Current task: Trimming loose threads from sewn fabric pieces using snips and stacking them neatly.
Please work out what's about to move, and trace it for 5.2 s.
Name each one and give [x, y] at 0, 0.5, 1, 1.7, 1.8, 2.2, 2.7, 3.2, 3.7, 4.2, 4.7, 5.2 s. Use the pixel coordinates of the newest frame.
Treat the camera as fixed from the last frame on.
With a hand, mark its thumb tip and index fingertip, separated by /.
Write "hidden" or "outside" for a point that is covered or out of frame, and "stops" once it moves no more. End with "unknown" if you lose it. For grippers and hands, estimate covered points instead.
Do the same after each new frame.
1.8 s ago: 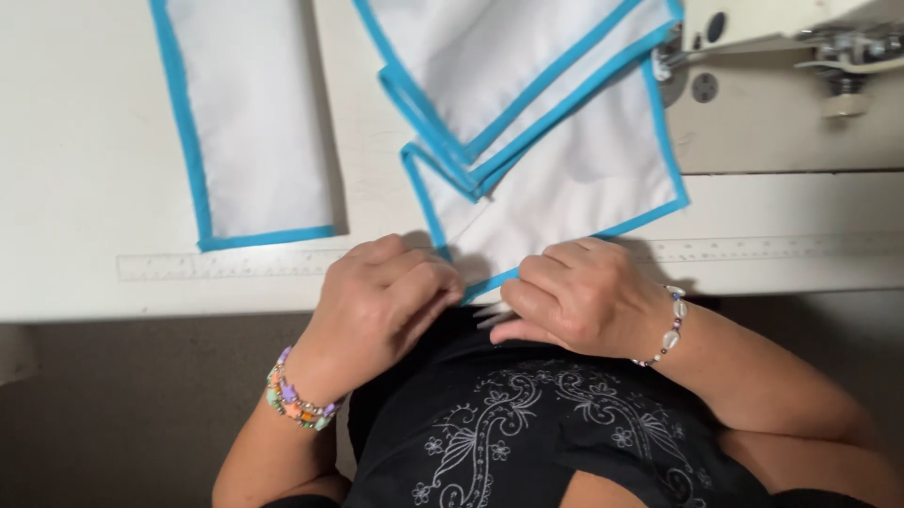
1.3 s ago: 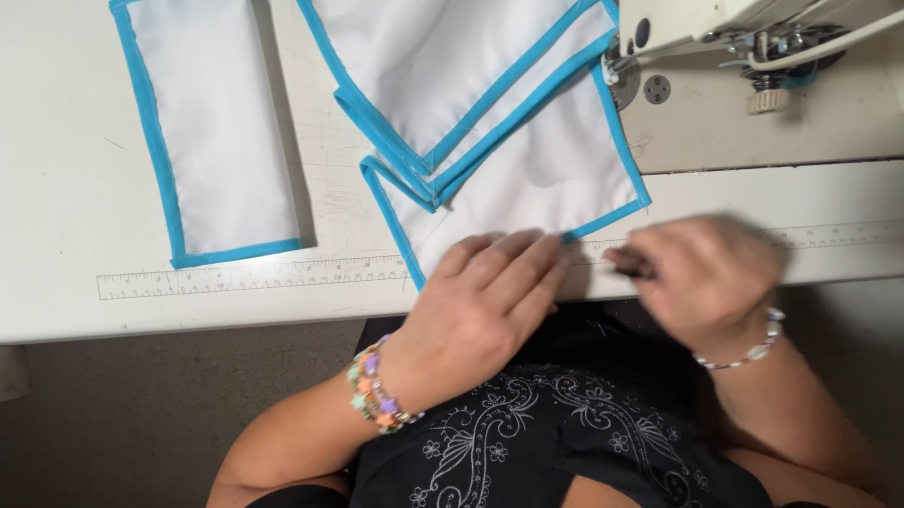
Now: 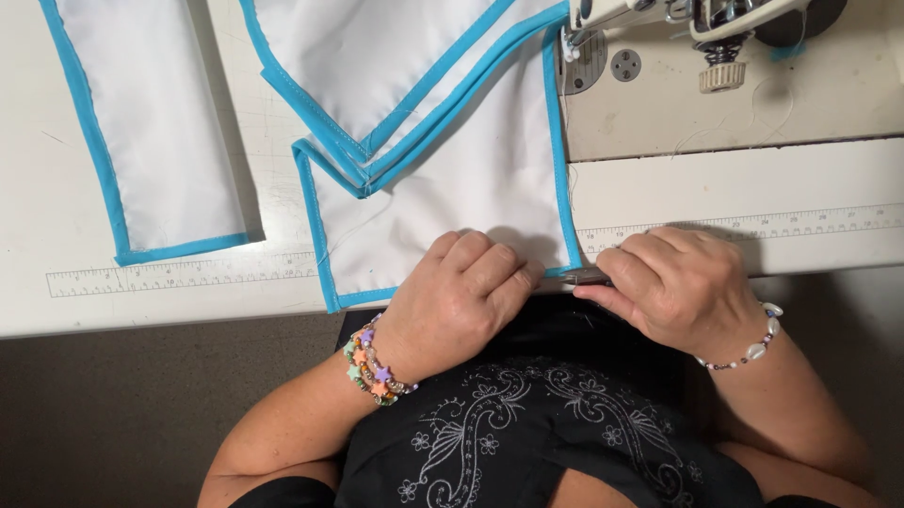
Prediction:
thread snips with blue handle: [590, 277] [591, 274] [625, 204] [566, 261] [574, 277] [599, 258] [397, 221] [396, 100] [382, 204] [381, 214] [632, 117] [631, 129]
white fabric piece with blue trim: [455, 198] [454, 199] [446, 204] [438, 218] [441, 242] [472, 253] [437, 276] [407, 258] [387, 268] [385, 273] [428, 247] [466, 237]
left hand: [529, 272]/[532, 267] [531, 272]/[530, 271] [538, 299]/[523, 306] [467, 287]/[483, 263] [430, 262]/[412, 252] [397, 239]/[335, 215] [345, 242]/[321, 186] [336, 251]/[322, 200] [344, 255]/[315, 189] [341, 253]/[311, 186] [324, 242]/[283, 161] [559, 283]/[591, 250]
right hand: [570, 287]/[616, 269] [571, 286]/[614, 269] [583, 203]/[628, 193] [532, 270]/[542, 237] [540, 283]/[554, 256] [552, 269]/[586, 249] [352, 257]/[388, 222] [361, 97]/[366, 91] [391, 211]/[437, 221] [387, 217]/[429, 224] [602, 117]/[630, 89] [644, 129]/[696, 161]

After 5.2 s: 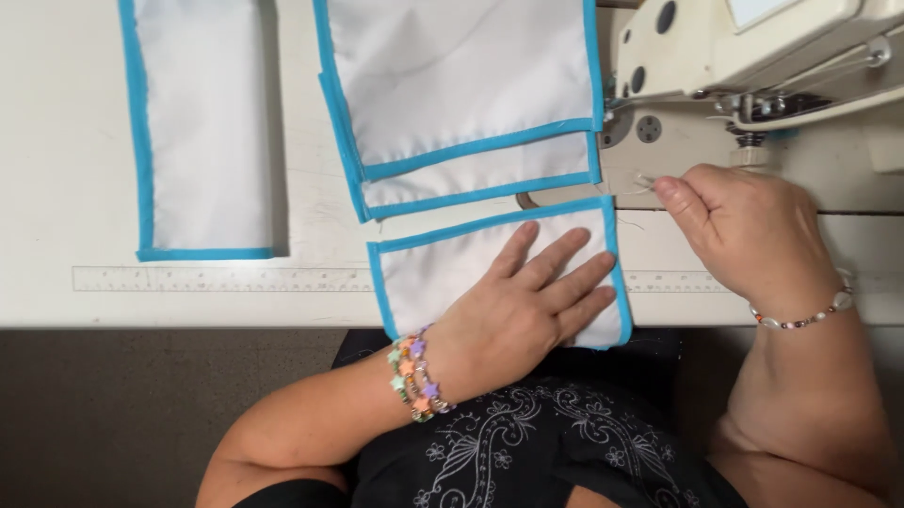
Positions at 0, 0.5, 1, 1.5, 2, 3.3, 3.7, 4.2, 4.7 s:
thread snips with blue handle: [650, 183] [608, 219] [611, 209] [700, 222] [629, 344] [675, 330] [642, 264] [625, 235] [598, 186]
white fabric piece with blue trim: [494, 268] [492, 283] [488, 284] [484, 287] [465, 263] [515, 238] [481, 260] [483, 253] [482, 248]
left hand: [580, 319]/[613, 291] [568, 333]/[609, 312] [569, 333]/[606, 315] [559, 332]/[598, 315] [528, 297]/[571, 270] [369, 311]/[378, 320] [388, 265]/[378, 236] [372, 234]/[356, 238] [355, 212]/[357, 202]
right hand: [663, 185]/[705, 219] [620, 214]/[674, 237] [622, 209]/[680, 236] [663, 220]/[681, 211] [630, 327]/[595, 325] [712, 307]/[668, 279] [601, 270]/[611, 244] [595, 244]/[611, 228] [579, 190]/[595, 173]

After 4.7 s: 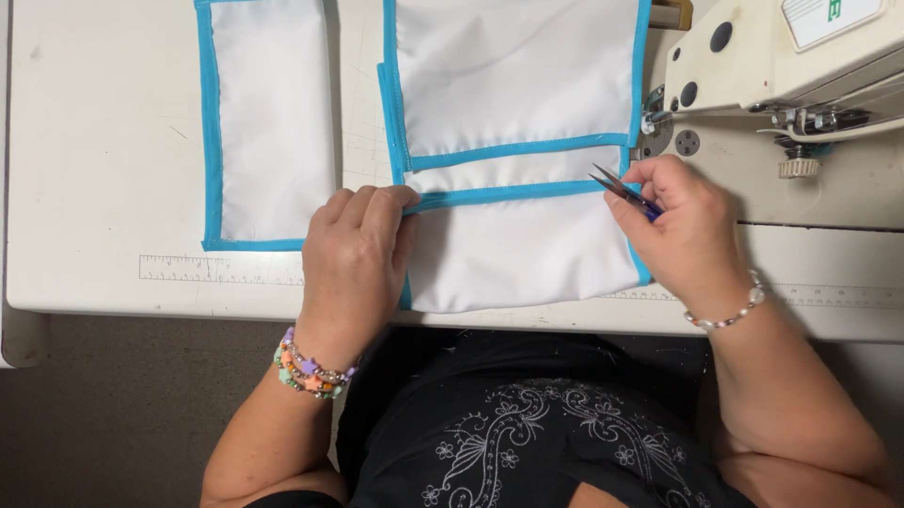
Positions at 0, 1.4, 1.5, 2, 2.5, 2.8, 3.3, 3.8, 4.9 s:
thread snips with blue handle: [631, 196] [631, 270] [641, 272] [665, 263] [640, 241] [646, 246] [625, 282] [549, 243] [552, 241]
white fabric piece with blue trim: [520, 251] [538, 261] [539, 265] [401, 136] [266, 106] stops
white fabric piece with blue trim: [511, 169] [511, 169] [511, 169] [511, 169] [511, 169] [511, 169] [511, 169] [549, 184] [561, 188]
white fabric piece with blue trim: [516, 54] [516, 54] [516, 54] [516, 54] [516, 54] [516, 54] [516, 54] [506, 59] [491, 79]
left hand: [404, 211]/[407, 202] [507, 201]/[497, 220] [508, 212]/[501, 225] [316, 128]/[317, 125] [212, 92]/[219, 91] [246, 109]/[165, 32] [377, 195]/[396, 186] [445, 204]/[435, 208] [465, 226]/[452, 233]
right hand: [613, 200]/[629, 183] [599, 290]/[622, 245] [610, 295]/[631, 244] [636, 292]/[654, 234] [613, 262]/[634, 212] [603, 249]/[629, 207] [601, 267]/[603, 237] [538, 266]/[549, 226] [543, 257]/[558, 244]

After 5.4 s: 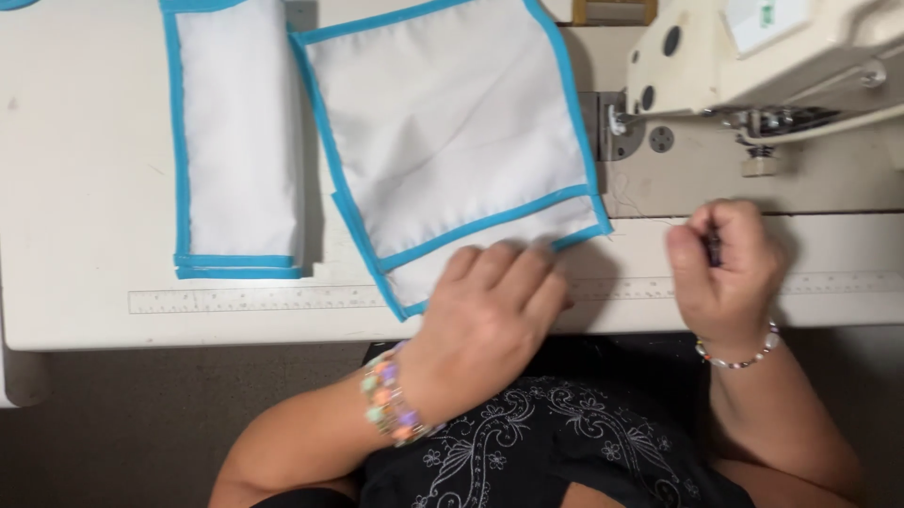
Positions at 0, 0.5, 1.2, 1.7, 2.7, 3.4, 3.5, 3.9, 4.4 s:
thread snips with blue handle: [713, 247] [654, 249] [626, 305] [613, 302] [586, 294] [658, 257] [651, 244] [505, 127] [534, 159]
white fabric piece with blue trim: [487, 246] [428, 282] [429, 285] [426, 286] [426, 286] [430, 288] [429, 289] [460, 265] [460, 261]
white fabric piece with blue trim: [449, 127] [442, 139] [490, 160] [490, 161] [487, 159] [487, 159] [487, 159] [466, 100] [449, 76]
left hand: [569, 288]/[552, 278] [557, 283]/[556, 270] [588, 301]/[574, 298] [588, 304]/[575, 301] [571, 288]/[560, 296] [580, 314]/[562, 322] [577, 332]/[551, 328] [530, 370]/[523, 350] [516, 318]/[540, 286]
right hand: [683, 224]/[694, 230] [652, 231]/[643, 223] [619, 317]/[634, 303] [604, 318]/[630, 304] [596, 297]/[650, 298] [623, 295]/[660, 269] [606, 253]/[639, 244] [499, 137]/[519, 137] [528, 171]/[527, 141]

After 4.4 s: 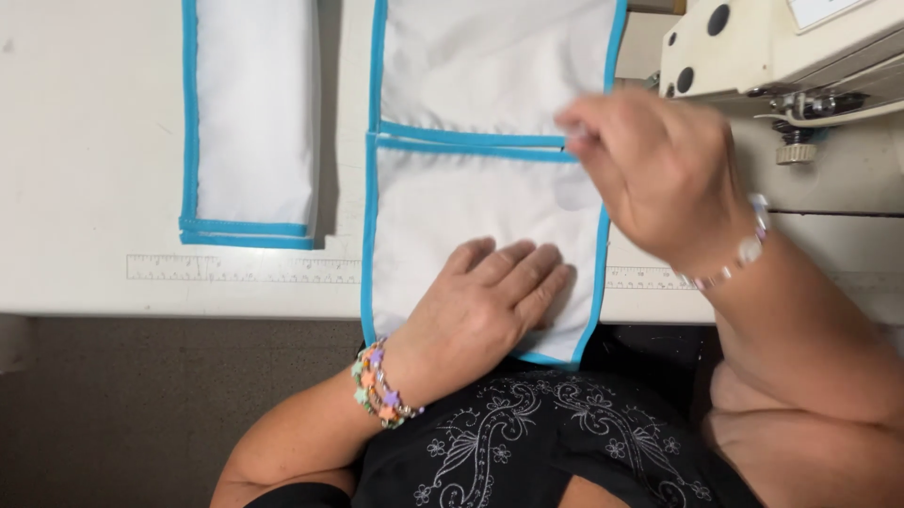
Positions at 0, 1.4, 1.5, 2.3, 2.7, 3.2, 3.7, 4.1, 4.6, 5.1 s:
thread snips with blue handle: [579, 133] [603, 200] [602, 199] [601, 205] [602, 206] [601, 205] [602, 205] [612, 205] [601, 207] [606, 208]
white fabric piece with blue trim: [483, 240] [476, 256] stops
white fabric piece with blue trim: [494, 42] [494, 70] stops
left hand: [540, 299]/[567, 267] [563, 310]/[577, 304] [562, 310]/[577, 304] [571, 313]/[576, 304] [565, 317]/[571, 309] stops
right hand: [575, 143]/[571, 114] [603, 199]/[618, 193] [605, 200]/[619, 192] [604, 204]/[617, 198] [602, 208]/[618, 198] [605, 208]/[616, 198] [609, 203]/[620, 202] [618, 211]/[629, 196] [621, 194]/[616, 202] [615, 216]/[621, 202]

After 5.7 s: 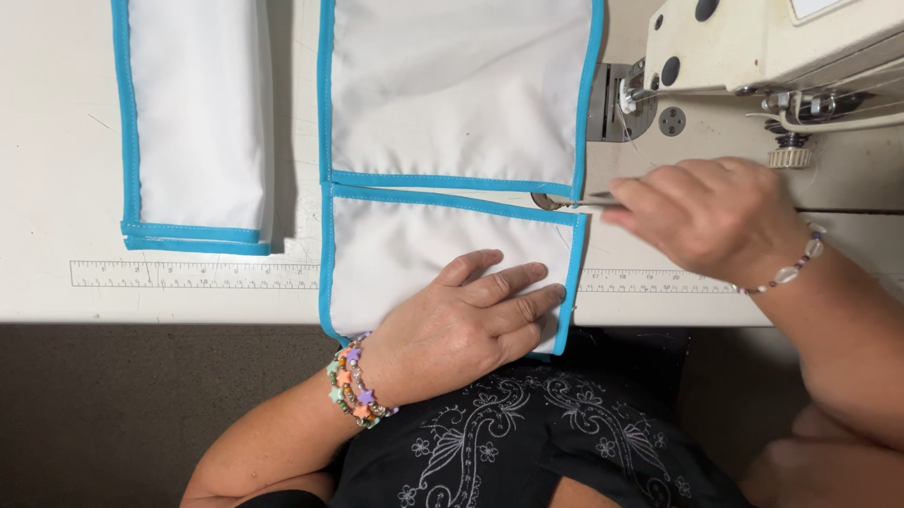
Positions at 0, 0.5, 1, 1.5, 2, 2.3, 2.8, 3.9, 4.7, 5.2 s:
thread snips with blue handle: [605, 200] [621, 229] [607, 231] [602, 226] [636, 211] [638, 197] [477, 202] [449, 213] [429, 212] [484, 222]
white fabric piece with blue trim: [445, 264] [458, 260] [447, 259] [449, 258] [450, 260] [484, 266] [488, 288] [471, 295] [468, 299] [460, 303]
left hand: [538, 329]/[546, 322] [545, 323]/[576, 300] [554, 212]/[550, 222] [563, 211]/[556, 219] [606, 264]/[569, 244] [461, 274]/[473, 260] [435, 299]/[441, 275] [414, 292]/[371, 266] [421, 292]/[371, 267] [402, 300]/[371, 280]
right hand: [595, 224]/[620, 187] [603, 247]/[628, 216] [598, 246]/[644, 224] [590, 238]/[640, 222] [612, 230]/[647, 201] [603, 253]/[654, 194] [459, 212]/[512, 203] [440, 214]/[495, 217] [429, 219]/[482, 229] [454, 238]/[497, 224]

